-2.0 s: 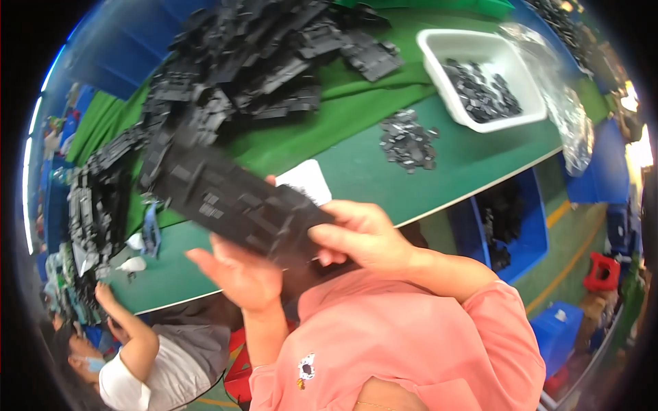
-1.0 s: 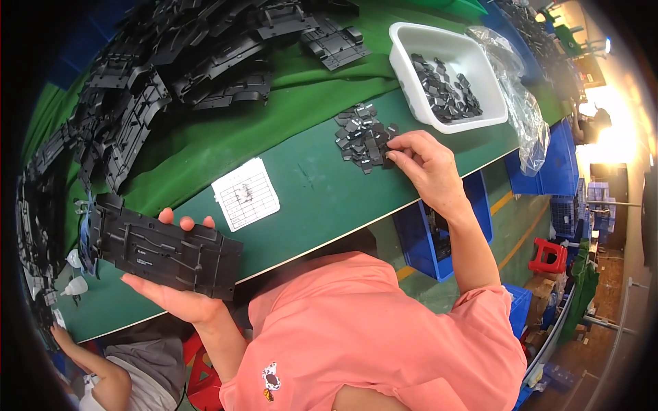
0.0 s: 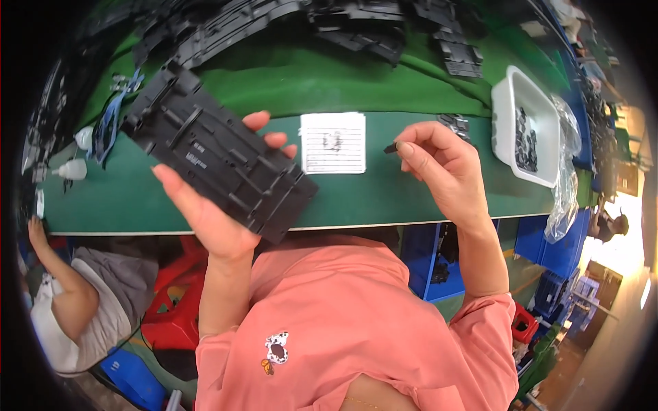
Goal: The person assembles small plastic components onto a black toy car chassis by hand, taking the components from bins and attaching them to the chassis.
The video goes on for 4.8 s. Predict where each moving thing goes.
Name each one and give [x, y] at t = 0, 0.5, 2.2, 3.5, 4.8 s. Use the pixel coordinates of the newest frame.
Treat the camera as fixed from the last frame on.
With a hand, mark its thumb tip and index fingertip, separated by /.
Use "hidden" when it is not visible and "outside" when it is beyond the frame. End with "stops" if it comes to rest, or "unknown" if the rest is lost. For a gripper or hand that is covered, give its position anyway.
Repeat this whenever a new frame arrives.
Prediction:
black toy car chassis: [218, 152] [215, 151] hidden [216, 156] [221, 166]
small black plastic tab: [392, 148] [338, 140] [335, 140] [371, 129] [333, 140]
right hand: [404, 150]/[400, 146] [355, 142]/[352, 136] [356, 141]/[352, 135] [387, 122]/[386, 129] [359, 151]/[352, 142]

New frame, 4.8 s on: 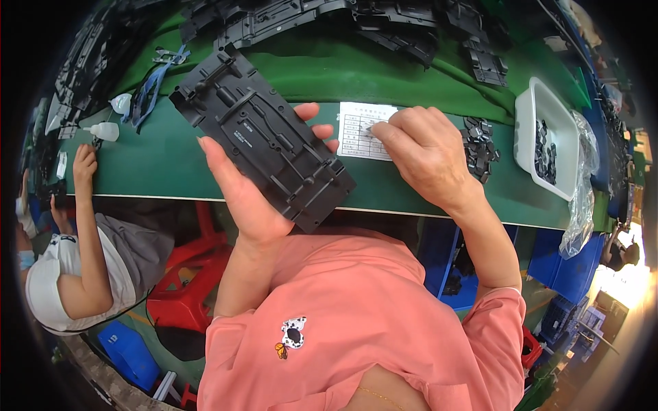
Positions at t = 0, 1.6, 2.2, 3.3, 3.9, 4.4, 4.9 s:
black toy car chassis: [263, 137] [274, 145] [287, 143] [270, 150] [271, 154] stops
small black plastic tab: [369, 128] [511, 189] [524, 186] [375, 204] stops
left hand: [201, 141]/[276, 92] [197, 153]/[275, 99] [205, 152]/[291, 97] [196, 146]/[299, 95] [189, 158]/[308, 96] [187, 164]/[313, 101] [183, 174]/[318, 105]
right hand: [392, 141]/[386, 131] [507, 184]/[505, 191] [521, 181]/[523, 186] [393, 215]/[387, 205] [392, 211]/[384, 205] [393, 216]/[385, 209] [394, 218]/[384, 208]

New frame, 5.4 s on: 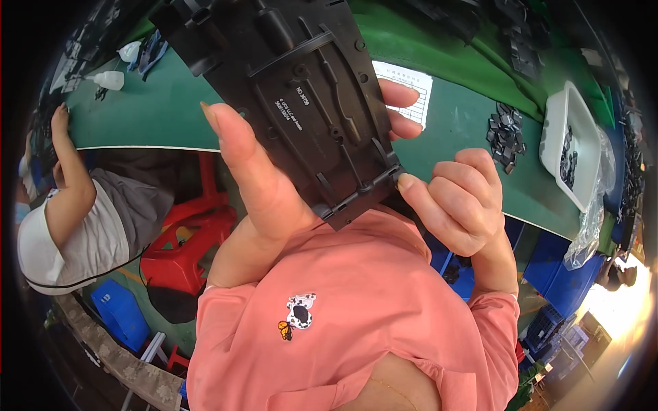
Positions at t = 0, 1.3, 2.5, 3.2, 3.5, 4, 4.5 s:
black toy car chassis: [300, 101] [261, 150] [261, 83] [275, 75] stops
small black plastic tab: [397, 176] [384, 163] hidden hidden hidden hidden hidden
small black plastic tab: hidden hidden [496, 156] [504, 155] [440, 112] [398, 92] [406, 90]
left hand: [182, 113]/[357, 53] [179, 237]/[388, 128] [169, 99]/[255, 25] [194, 81]/[281, 22] [197, 80]/[284, 25] [199, 79]/[295, 27] [199, 79]/[297, 29]
right hand: [417, 195]/[410, 181] [386, 174]/[383, 188] [499, 168]/[506, 158] [506, 167]/[512, 155] [457, 121]/[459, 110] [415, 98]/[416, 91] [421, 100]/[422, 92]

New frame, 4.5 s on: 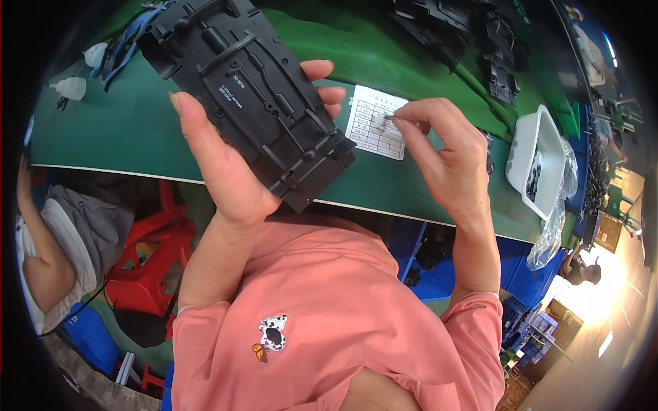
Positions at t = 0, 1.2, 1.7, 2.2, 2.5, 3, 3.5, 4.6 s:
black toy car chassis: [250, 98] [251, 96] [252, 96] [253, 95] [248, 96] [279, 97] [304, 103] [303, 104]
small black plastic tab: hidden hidden hidden hidden hidden [355, 151] [352, 164] [352, 166]
small black plastic tab: [389, 117] [381, 117] [381, 117] [383, 116] [384, 115] [370, 188] [328, 208] [325, 205]

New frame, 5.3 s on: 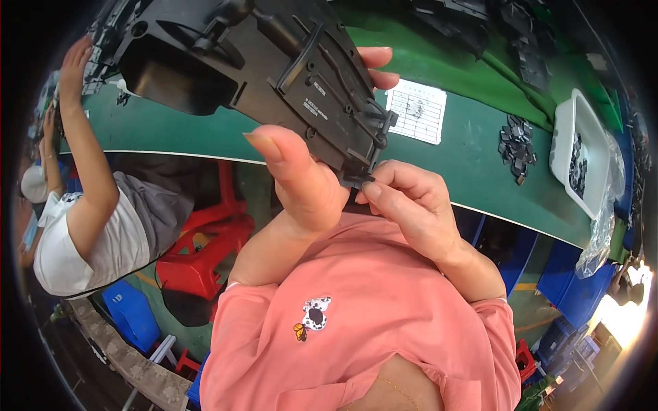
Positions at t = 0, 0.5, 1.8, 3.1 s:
black toy car chassis: [288, 77] [231, 38] [128, 9] hidden
left hand: [213, 149]/[357, 47] [165, 90]/[305, 8] unknown
right hand: [370, 189]/[367, 200] [404, 206]/[403, 206] [436, 186]/[441, 182] [431, 186]/[438, 184]

